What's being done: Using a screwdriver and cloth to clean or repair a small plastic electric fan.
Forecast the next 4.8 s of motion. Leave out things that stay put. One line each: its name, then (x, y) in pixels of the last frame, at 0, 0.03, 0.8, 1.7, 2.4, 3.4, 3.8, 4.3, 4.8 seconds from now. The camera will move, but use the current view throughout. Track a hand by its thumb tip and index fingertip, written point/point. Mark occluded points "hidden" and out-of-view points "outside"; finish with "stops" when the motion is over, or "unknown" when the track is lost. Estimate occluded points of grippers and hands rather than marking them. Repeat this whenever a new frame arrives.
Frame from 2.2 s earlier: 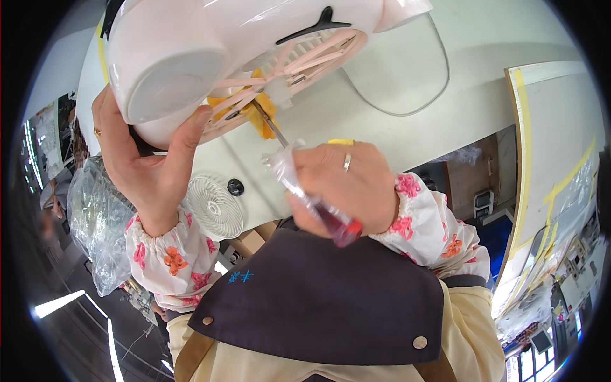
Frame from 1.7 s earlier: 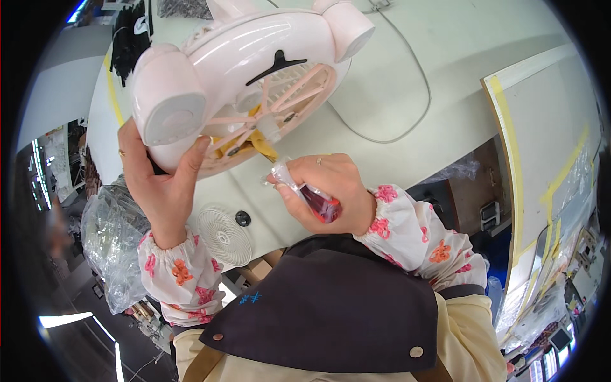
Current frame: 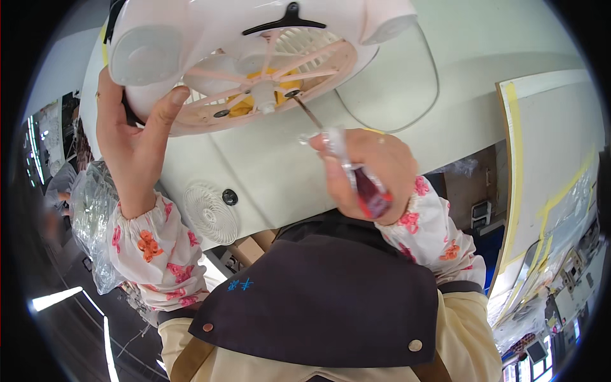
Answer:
pink and white plastic fan: (253, 55) (253, 55) (270, 59) (258, 60) (272, 67) (285, 92) (293, 87) (293, 83) (294, 79)
red-handled screwdriver: (348, 170) (361, 163) (343, 112) (361, 159) (369, 161) (363, 154) (380, 175) (371, 132) (353, 121)
yellow cloth: (260, 91) (258, 93) (266, 101) (293, 87) (301, 93) (304, 102) (313, 107) (302, 100) (289, 97)
left hand: (174, 82)/(145, 55) (177, 83)/(147, 54) (200, 68)/(172, 30) (196, 95)/(155, 49) (221, 100)/(170, 40) (225, 101)/(189, 54) (222, 90)/(190, 50) (218, 82)/(192, 44) (221, 88)/(185, 48)
right hand: (318, 164)/(318, 142) (331, 157)/(330, 140) (365, 84)/(344, 95) (357, 146)/(352, 142) (367, 155)/(366, 149) (368, 153)/(369, 150) (396, 168)/(397, 163) (406, 120)/(388, 125) (387, 105)/(369, 110)

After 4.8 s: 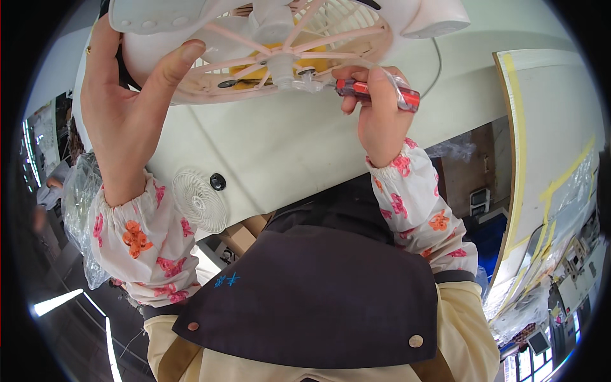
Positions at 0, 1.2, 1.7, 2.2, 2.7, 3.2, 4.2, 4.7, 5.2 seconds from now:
pink and white plastic fan: (272, 36) (281, 29) (287, 34) (306, 48) (298, 44) (293, 38) (283, 43) (292, 48) (292, 41)
red-handled screwdriver: (342, 87) (413, 153) (316, 156) (332, 170) (316, 198) (334, 162) (359, 150) (329, 138) (326, 158)
yellow cloth: (272, 65) (282, 69) (293, 78) (298, 85) (303, 90) (273, 86) (294, 76) (280, 88) (285, 81)
left hand: (193, 48)/(160, 14) (203, 47)/(165, 8) (204, 66)/(164, 21) (203, 107)/(149, 48) (212, 107)/(151, 56) (210, 101)/(147, 45) (181, 95)/(132, 56) (192, 104)/(142, 56) (202, 98)/(145, 48)
right hand: (378, 68)/(359, 76) (463, 153)/(440, 157) (302, 161)/(309, 148) (327, 184)/(321, 166) (319, 206)/(320, 201) (344, 173)/(331, 166) (401, 150)/(373, 152) (359, 131)/(336, 129) (347, 167)/(328, 156)

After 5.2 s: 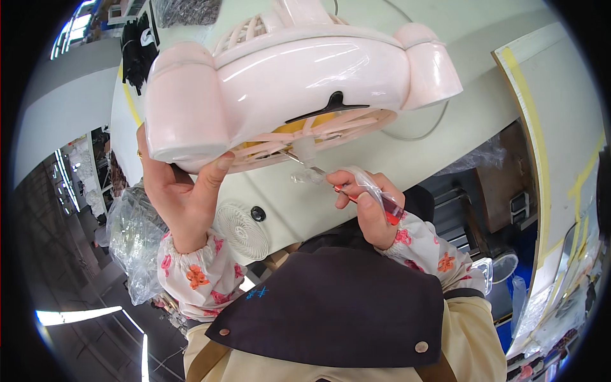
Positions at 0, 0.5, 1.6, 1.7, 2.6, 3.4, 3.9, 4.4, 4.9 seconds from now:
pink and white plastic fan: (296, 94) (296, 92) (285, 91) (283, 91) (285, 96) (277, 105) (274, 107) (271, 121) (281, 131)
red-handled screwdriver: (346, 191) (341, 174) (348, 171) (349, 175) (342, 170) (321, 172) (360, 238) (310, 207) (318, 225)
yellow cloth: (301, 126) (305, 129) (308, 119) (307, 117) (261, 147) (238, 159) (246, 170) (259, 172) (258, 180)
left hand: (230, 154)/(176, 113) (216, 154)/(170, 116) (200, 143)/(156, 114) (201, 144)/(158, 116) (217, 150)/(170, 120) (202, 147)/(169, 120) (214, 159)/(174, 131) (189, 177)/(170, 154) (217, 199)/(211, 174)
right hand: (365, 198)/(348, 188) (364, 173)/(345, 174) (370, 163)/(351, 161) (374, 170)/(356, 168) (372, 161)/(352, 160) (356, 160)/(339, 161) (388, 256)/(374, 229) (323, 204)/(303, 187) (321, 236)/(306, 217)

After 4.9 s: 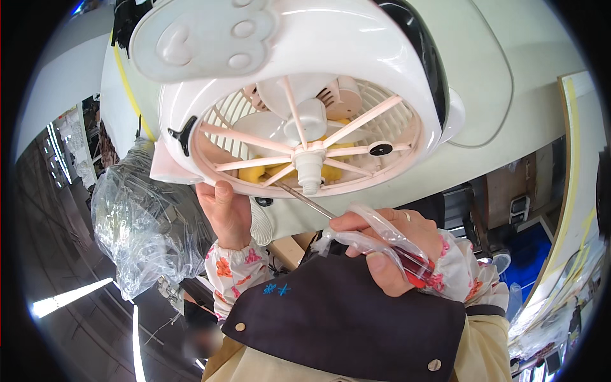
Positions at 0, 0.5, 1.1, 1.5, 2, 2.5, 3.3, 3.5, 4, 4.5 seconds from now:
pink and white plastic fan: (305, 103) (302, 102) (304, 109) (304, 103) (305, 110) (304, 112) (312, 110) (321, 131) (310, 141) (290, 105)
red-handled screwdriver: (361, 237) (361, 218) (370, 218) (356, 219) (386, 221) (378, 219) (387, 223) (427, 232) (418, 244) (370, 233)
yellow cloth: (282, 170) (279, 170) (282, 171) (270, 168) (277, 163) (326, 151) hidden hidden hidden (323, 144)
left hand: (218, 188)/(210, 152) (225, 190)/(218, 157) (230, 191)/(222, 156) (227, 189)/(220, 155) (229, 195)/(216, 154) (228, 195)/(211, 156) (224, 197)/(216, 165) (232, 194)/(216, 165) (228, 192)/(218, 165) (218, 185)/(221, 154)
right hand: (363, 251)/(347, 226) (381, 232)/(354, 215) (384, 221)/(359, 206) (384, 218)/(348, 203) (430, 249)/(393, 227) (389, 227)/(367, 216) (408, 232)/(380, 224) (392, 219)/(365, 208) (384, 228)/(366, 216) (370, 253)/(364, 233)

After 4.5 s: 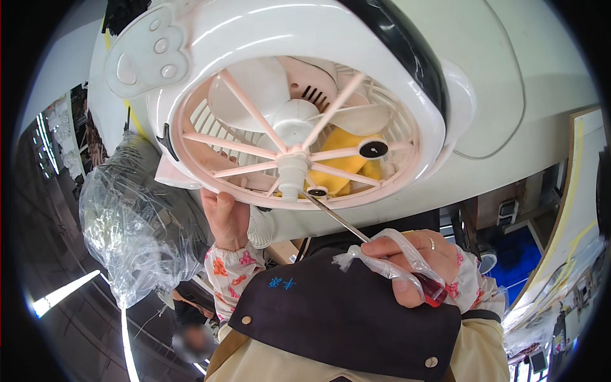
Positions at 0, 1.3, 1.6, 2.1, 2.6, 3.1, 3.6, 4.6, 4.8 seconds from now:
pink and white plastic fan: (301, 110) (300, 97) (301, 101) (301, 96) (300, 92) (298, 89) (305, 97) (313, 115) (311, 119)
red-handled screwdriver: (387, 256) (370, 272) (375, 260) (369, 221) (352, 210) (462, 237) (384, 238) (405, 276) (357, 271)
yellow cloth: (342, 162) (287, 175) (294, 184) (294, 163) (283, 163) (270, 168) (264, 175) (253, 168) (256, 165)
left hand: (221, 198)/(222, 160) (243, 189)/(240, 161) (254, 190)/(243, 158) (240, 178)/(239, 154) (238, 171)/(240, 148) (229, 165)/(234, 140) (234, 167)/(237, 139) (230, 197)/(238, 166) (232, 200)/(238, 170)
right hand: (384, 273)/(382, 258) (379, 297)/(366, 272) (374, 280)/(365, 254) (403, 214)/(373, 207) (399, 207)/(366, 193) (522, 274)/(505, 229) (417, 247)/(423, 218) (406, 330)/(403, 281) (365, 324)/(373, 291)

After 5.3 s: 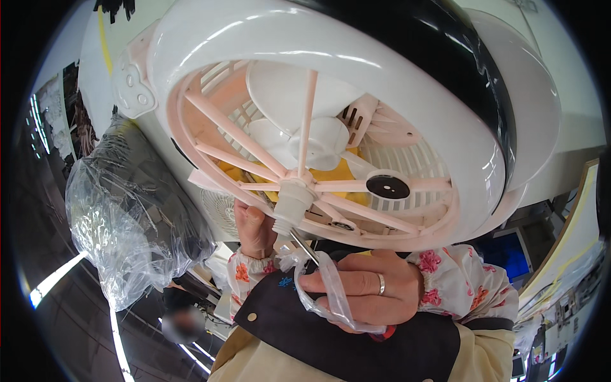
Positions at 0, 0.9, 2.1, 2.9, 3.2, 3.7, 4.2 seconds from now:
pink and white plastic fan: (334, 129) (340, 176) (354, 159) (370, 180) (373, 182) (321, 127) (307, 138)
red-handled screwdriver: (329, 282) (418, 287) (420, 302) (419, 306) (412, 312) (413, 330) (383, 286)
yellow cloth: (329, 180) hidden hidden (372, 231) (375, 237) (381, 249) (358, 220)
left hand: (253, 213)/(256, 178) (261, 215)/(241, 200) (267, 216)/(254, 203) (290, 243)/(247, 188) (295, 249)/(257, 199) (233, 199)/(224, 162) (226, 203)/(236, 169)
right hand: (332, 301)/(333, 296) (386, 282)/(375, 267) (412, 307)/(398, 290) (417, 311)/(410, 300) (404, 322)/(405, 314) (403, 337)/(399, 321) (377, 299)/(378, 289)

